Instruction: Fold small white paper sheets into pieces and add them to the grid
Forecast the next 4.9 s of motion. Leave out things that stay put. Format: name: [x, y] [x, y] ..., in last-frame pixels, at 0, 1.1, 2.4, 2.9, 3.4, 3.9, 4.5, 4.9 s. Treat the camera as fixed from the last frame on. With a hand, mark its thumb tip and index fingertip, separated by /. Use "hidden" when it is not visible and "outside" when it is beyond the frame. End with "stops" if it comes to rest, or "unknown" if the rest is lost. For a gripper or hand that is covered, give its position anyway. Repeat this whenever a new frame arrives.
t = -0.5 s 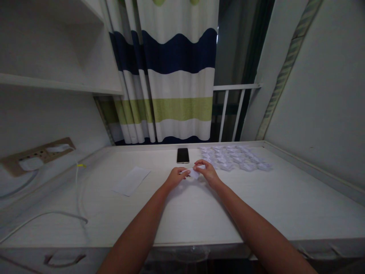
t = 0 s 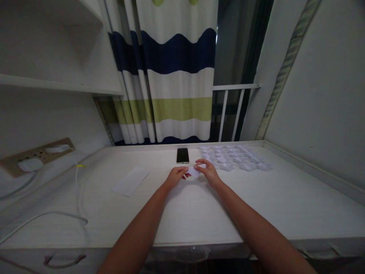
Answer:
left hand: [189, 169]/[191, 173] [191, 170]/[192, 168] [192, 174]/[188, 168] [191, 174]/[187, 167] [192, 177]/[189, 170] [188, 175]/[189, 168] [189, 172]/[190, 167] [189, 170]/[190, 168]
right hand: [195, 167]/[196, 163] [192, 167]/[194, 170] [190, 171]/[193, 172] [190, 170]/[192, 170] [193, 172]/[193, 169] [194, 172]/[192, 170] [194, 171]/[193, 168] [192, 170]/[193, 167]

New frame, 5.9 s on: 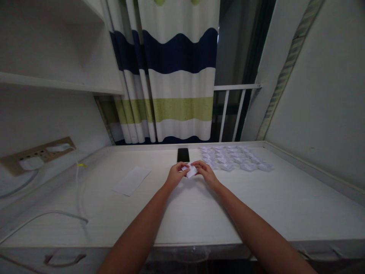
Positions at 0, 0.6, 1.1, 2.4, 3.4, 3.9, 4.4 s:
left hand: [191, 170]/[188, 168] [193, 171]/[192, 173] [192, 170]/[192, 176] [193, 172]/[191, 174] [189, 169]/[189, 168] stops
right hand: [195, 169]/[192, 166] [194, 166]/[194, 168] [194, 165]/[194, 168] [191, 169]/[192, 168] [192, 171]/[195, 176] stops

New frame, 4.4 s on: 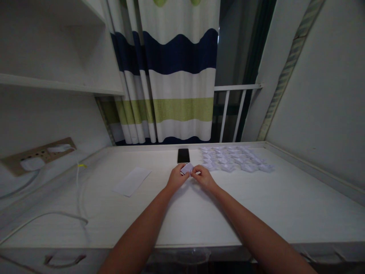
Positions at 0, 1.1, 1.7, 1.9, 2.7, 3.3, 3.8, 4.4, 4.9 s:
small folded white paper: [187, 169] [189, 169] [190, 174] [190, 174] [188, 176] [187, 177] [188, 178] [188, 175] [191, 171]
right hand: [191, 173]/[193, 176] [196, 165]/[196, 167] [192, 171]/[194, 170] [193, 170]/[194, 171] [192, 170]/[191, 172] [191, 173]/[190, 173] [191, 173]/[190, 174] [191, 172]/[189, 169] [193, 169]/[195, 167]

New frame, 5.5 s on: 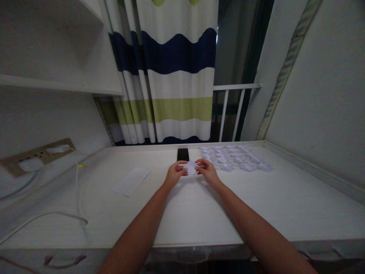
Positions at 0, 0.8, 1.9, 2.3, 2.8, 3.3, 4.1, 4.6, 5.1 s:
right hand: [195, 168]/[196, 164] [195, 169]/[192, 166] [195, 167]/[192, 167] [193, 169]/[192, 166] [193, 169]/[192, 166] [193, 168]/[193, 164] [191, 169]/[192, 171] [192, 168]/[192, 167] [192, 169]/[191, 166]

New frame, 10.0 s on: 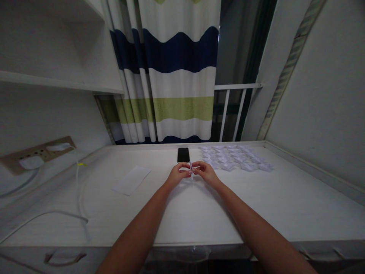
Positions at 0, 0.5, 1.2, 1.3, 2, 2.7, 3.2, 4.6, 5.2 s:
left hand: [193, 172]/[190, 168] [189, 169]/[189, 165] [189, 168]/[186, 164] [189, 168]/[186, 163] [195, 174]/[192, 172] [195, 176]/[194, 177] [196, 178]/[195, 180] [190, 167]/[191, 171] [191, 168]/[192, 173]

